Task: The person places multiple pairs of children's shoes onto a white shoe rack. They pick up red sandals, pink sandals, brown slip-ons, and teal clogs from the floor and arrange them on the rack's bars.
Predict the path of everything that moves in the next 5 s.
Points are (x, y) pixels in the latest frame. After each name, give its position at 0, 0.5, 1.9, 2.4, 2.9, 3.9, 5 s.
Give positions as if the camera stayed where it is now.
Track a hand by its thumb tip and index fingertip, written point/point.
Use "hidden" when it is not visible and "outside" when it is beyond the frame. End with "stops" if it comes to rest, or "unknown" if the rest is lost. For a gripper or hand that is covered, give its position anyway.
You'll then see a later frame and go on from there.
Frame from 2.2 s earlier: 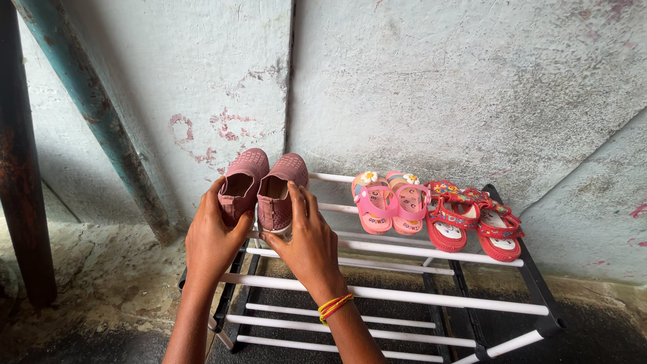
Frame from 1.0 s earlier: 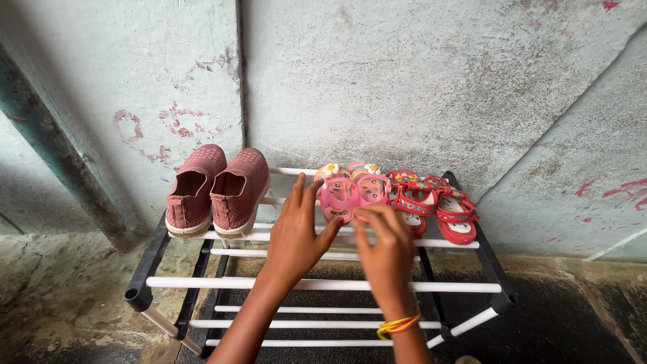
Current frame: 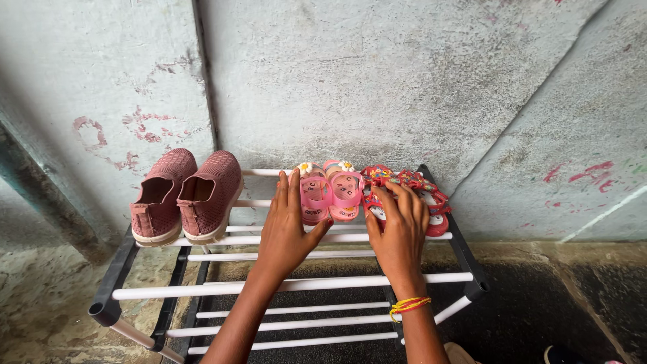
left hand: (332, 221)/(294, 168) (360, 241)/(353, 198) (391, 257)/(389, 215) (387, 255)/(392, 224) (387, 255)/(390, 227) (410, 254)/(409, 222) (479, 273)/(483, 253)
right hand: (368, 214)/(375, 188) (373, 220)/(378, 197) (394, 234)/(398, 215) (395, 237)/(399, 214) (396, 235)/(398, 214) (419, 239)/(420, 222) (491, 265)/(493, 250)

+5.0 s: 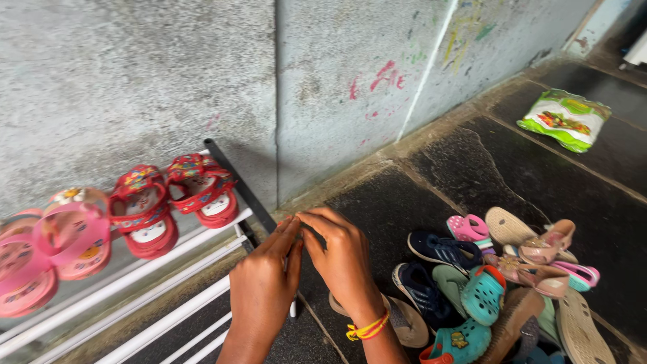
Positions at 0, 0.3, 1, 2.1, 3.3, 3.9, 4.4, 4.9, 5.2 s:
teal clog with orange strap: (457, 344) (457, 344) (457, 344) (454, 337) (321, 334) (283, 350) outside outside outside
teal clog with orange strap: (483, 295) (483, 295) (483, 295) (463, 298) (317, 298) (312, 332) (230, 362) (160, 330) (162, 335)
left hand: (298, 245)/(295, 220) (352, 253)/(355, 230) (451, 308)/(452, 278) (444, 330)/(439, 314) (312, 342)/(311, 314) (276, 348)/(280, 331) outside/(206, 355) outside outside
right hand: (305, 232)/(300, 213) (364, 240)/(360, 223) (451, 292)/(449, 283) (457, 282)/(461, 276) (332, 304)/(323, 303) (329, 341)/(323, 337) outside (163, 349)/(161, 338) (155, 344)/(152, 341)

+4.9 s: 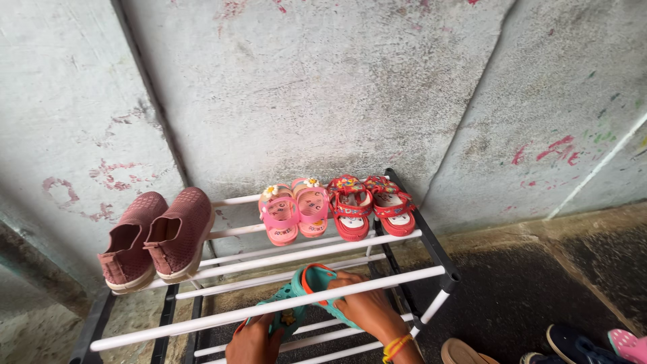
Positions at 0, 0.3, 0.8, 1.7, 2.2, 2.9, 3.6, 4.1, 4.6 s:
teal clog with orange strap: (277, 311) (277, 310) (272, 325) (257, 320) (232, 292) (221, 287) (220, 288) (224, 288) (227, 287)
teal clog with orange strap: (329, 291) (323, 297) (326, 302) (326, 302) (326, 302) (326, 302) (326, 302) (322, 303) (280, 289)
left hand: (280, 336)/(274, 308) (280, 340)/(274, 306) (262, 330)/(250, 319) (251, 324)/(242, 311) (229, 308)/(218, 289) (212, 309)/(209, 292) (213, 312)/(208, 294) (216, 316)/(207, 296) (219, 315)/(212, 295)
right hand: (333, 303)/(334, 296) (324, 299)/(322, 296) (278, 345)/(283, 304) outside/(258, 307) (224, 341)/(237, 281) (208, 328)/(226, 274) (215, 330)/(233, 276) (297, 306)/(298, 280) (272, 304)/(266, 296)

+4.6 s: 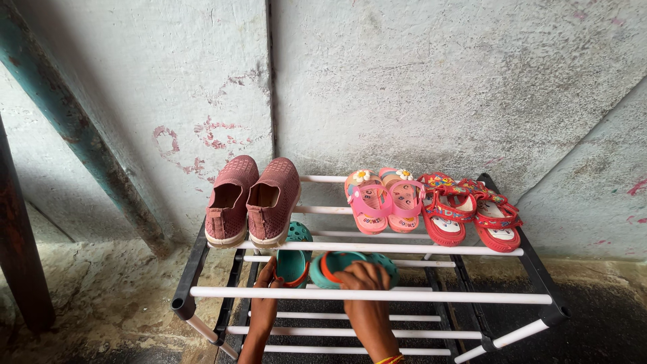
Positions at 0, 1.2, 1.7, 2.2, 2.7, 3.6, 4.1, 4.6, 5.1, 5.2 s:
teal clog with orange strap: (293, 256) (250, 261) stops
teal clog with orange strap: (352, 271) (290, 255) (288, 259) stops
left hand: (280, 281)/(274, 259) (262, 283)/(231, 252) (268, 280)/(236, 258) (269, 278)/(225, 261) (268, 279)/(227, 260) (269, 281)/(225, 260) (267, 282)/(225, 262) (267, 281)/(225, 261) (257, 283)/(228, 262) (257, 284)/(227, 263)
right hand: (343, 284)/(338, 274) (292, 295)/(296, 258) (274, 298)/(293, 262) (276, 295)/(298, 261) (274, 297)/(305, 258) (273, 295)/(308, 260) (275, 296)/(306, 259) (273, 298)/(303, 259) stops

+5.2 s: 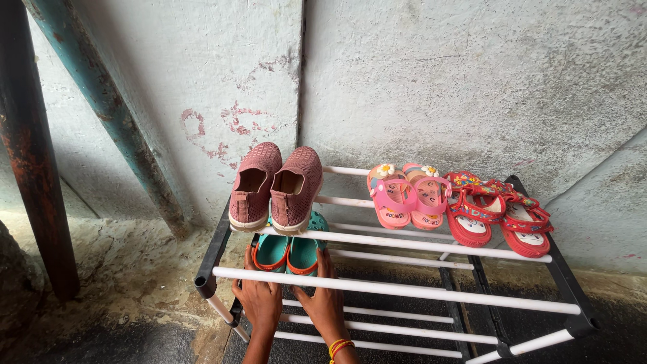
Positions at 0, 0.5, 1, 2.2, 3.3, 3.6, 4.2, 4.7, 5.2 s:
pink sandal with daisy: (391, 196) (391, 196) (391, 196) (391, 196) (386, 191) (353, 196) (346, 198) stops
pink sandal with daisy: (428, 196) (428, 196) (428, 196) (428, 196) (424, 193) (400, 196) (383, 196) stops
teal clog with orange strap: (305, 248) (306, 248) (306, 248) (325, 264) stops
left hand: (275, 271)/(246, 248) (273, 271)/(252, 246) (276, 267)/(259, 247) (356, 323)/(363, 315) (398, 224)/(381, 203) (367, 227)/(353, 208) (354, 230)/(335, 200) (358, 233)/(338, 190) (351, 230)/(338, 192)
right hand: (289, 286)/(320, 246) (289, 287)/(321, 248) (290, 284)/(323, 249) (369, 321)/(365, 302) (419, 229)/(421, 200) (397, 232)/(400, 205) (378, 233)/(379, 206) (378, 233)/(385, 195) (376, 231)/(382, 199)

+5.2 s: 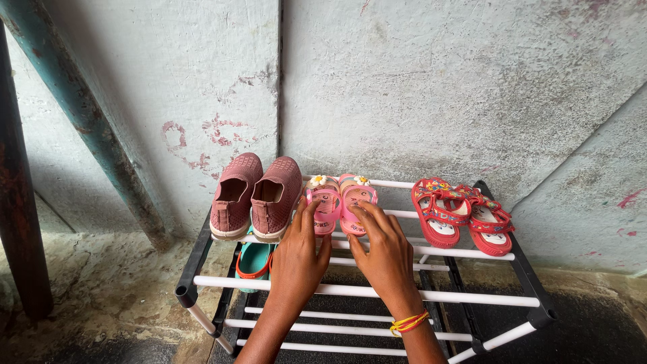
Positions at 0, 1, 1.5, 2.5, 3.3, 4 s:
red cartoon sandal: (440, 212) (440, 212) (440, 212) (440, 212) (441, 209) (412, 214)
red cartoon sandal: (487, 221) (487, 221) (487, 221) (487, 221) (485, 216) (454, 218)
left hand: (326, 236)/(313, 199) (323, 238)/(314, 203) (324, 237)/(311, 207) (326, 240)/(314, 204) (446, 243)/(439, 202) (414, 232)/(402, 209)
right hand: (350, 236)/(354, 206) (354, 236)/(353, 208) (355, 239)/(356, 217) (352, 243)/(355, 214) (473, 234)/(493, 207) (447, 234)/(465, 220)

